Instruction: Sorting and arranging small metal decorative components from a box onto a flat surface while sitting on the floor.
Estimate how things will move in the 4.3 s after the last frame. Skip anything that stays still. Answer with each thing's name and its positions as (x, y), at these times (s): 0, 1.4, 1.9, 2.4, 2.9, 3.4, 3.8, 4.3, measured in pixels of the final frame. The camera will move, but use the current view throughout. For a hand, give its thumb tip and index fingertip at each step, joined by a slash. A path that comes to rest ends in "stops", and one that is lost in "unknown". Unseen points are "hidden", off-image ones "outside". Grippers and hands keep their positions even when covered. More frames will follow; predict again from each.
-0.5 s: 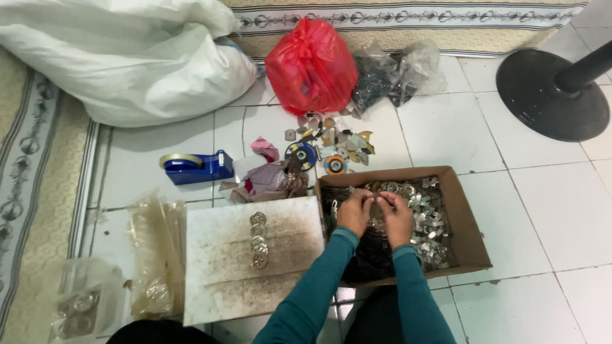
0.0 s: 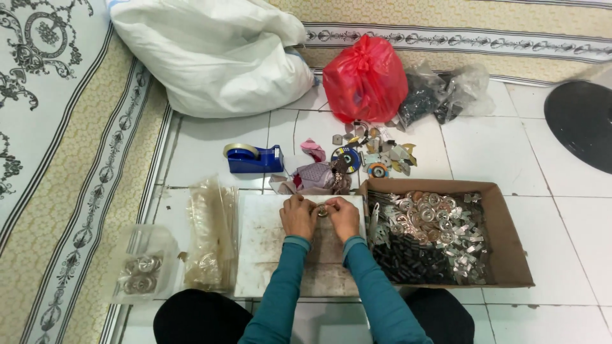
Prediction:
round silver openwork ornament: hidden hidden (422, 207) (327, 218) (321, 219) (316, 222) stops
left hand: (317, 209)/(312, 208) (423, 217)/(419, 212) (413, 206)/(413, 195) (319, 215)/(318, 215) (314, 218)/(315, 215) (407, 220)/(409, 218) (414, 223)/(413, 214) (417, 214)/(417, 206)
right hand: (326, 207)/(327, 204) (426, 215)/(433, 215) (436, 203)/(440, 203) (329, 213)/(332, 211) (321, 215)/(327, 214) (418, 223)/(427, 218) (416, 224)/(424, 223) (434, 215)/(437, 215)

